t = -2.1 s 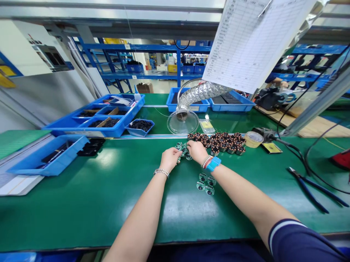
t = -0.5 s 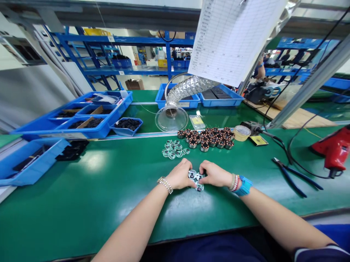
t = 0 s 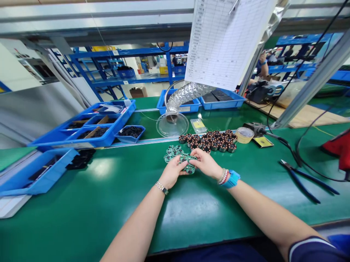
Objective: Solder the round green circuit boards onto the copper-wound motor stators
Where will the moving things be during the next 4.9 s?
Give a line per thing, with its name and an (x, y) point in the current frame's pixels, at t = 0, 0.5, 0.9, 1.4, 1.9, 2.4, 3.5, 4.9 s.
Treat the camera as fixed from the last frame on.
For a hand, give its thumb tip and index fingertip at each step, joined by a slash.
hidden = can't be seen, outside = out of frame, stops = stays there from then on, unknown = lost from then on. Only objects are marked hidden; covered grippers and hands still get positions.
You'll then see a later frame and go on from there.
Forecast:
pile of round green circuit boards: (173, 153) (173, 153) (173, 153) (175, 156) (173, 155) (174, 157) (180, 157) (180, 157)
left hand: (189, 161)/(188, 159) (190, 167)/(189, 161) (188, 167)/(184, 161) (174, 160)/(174, 156) (171, 155)/(170, 151) (165, 148)/(168, 149) (165, 150)/(169, 156) (52, 175)/(55, 173)
right hand: (190, 162)/(189, 158) (188, 163)/(188, 164) (188, 165)/(188, 165) (182, 154)/(181, 151) (174, 154)/(175, 151) (180, 145)/(175, 151) (175, 176)/(169, 159) unknown

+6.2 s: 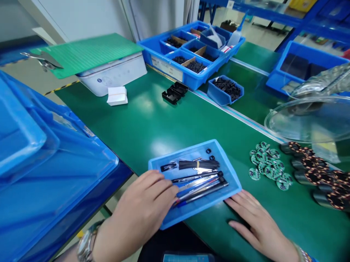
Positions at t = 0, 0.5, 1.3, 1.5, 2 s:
rubber-banded bundle of black strips: (198, 164) (192, 155) (184, 150) (183, 151) (188, 156)
left hand: (179, 198)/(183, 192) (183, 169)/(185, 166) (177, 162)/(177, 162) (176, 163)/(175, 164) (191, 183)/(188, 180)

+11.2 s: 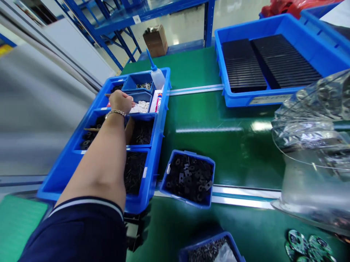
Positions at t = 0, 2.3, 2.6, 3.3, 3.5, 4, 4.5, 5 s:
small blue parts bin with plastic bag: (212, 250) (132, 97) (136, 99) stops
left hand: (133, 98)/(136, 99) (132, 103)/(133, 105) (129, 105)/(130, 106) outside outside outside outside outside

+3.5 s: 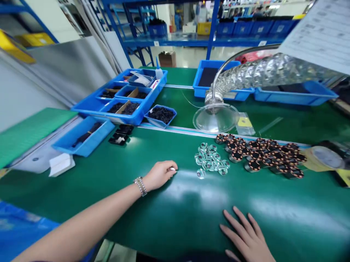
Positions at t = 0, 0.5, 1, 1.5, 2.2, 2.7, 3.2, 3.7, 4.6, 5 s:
small white disc: (173, 169) (182, 188) (175, 188) (178, 172) (182, 181) (205, 194) (240, 203) (243, 208) stops
left hand: (175, 170)/(177, 171) (182, 199)/(183, 191) (178, 192)/(175, 185) (179, 175)/(182, 172) (179, 185)/(184, 181) (207, 197)/(206, 190) (243, 205)/(237, 198) (246, 207)/(239, 207) (247, 211)/(243, 210) (246, 208)/(247, 214)
right hand: (228, 246)/(220, 226) outside outside (229, 251)/(219, 240) (228, 244)/(218, 231) (234, 224)/(226, 209) (254, 208)/(250, 200) (248, 218)/(246, 212) (244, 214)/(244, 208) (242, 213)/(240, 206)

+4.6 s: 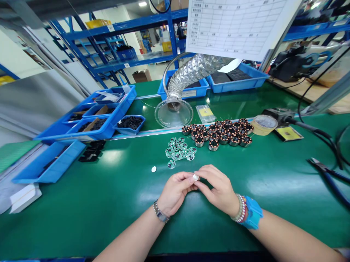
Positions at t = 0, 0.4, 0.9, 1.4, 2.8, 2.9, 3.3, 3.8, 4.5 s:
left hand: (196, 178)/(196, 178) (196, 176)/(199, 181) (197, 176)/(201, 181) (198, 176)/(200, 178) (198, 177)/(200, 180) (198, 177)/(201, 181) (197, 177)/(201, 184) (195, 179)/(201, 184) (193, 175)/(198, 179)

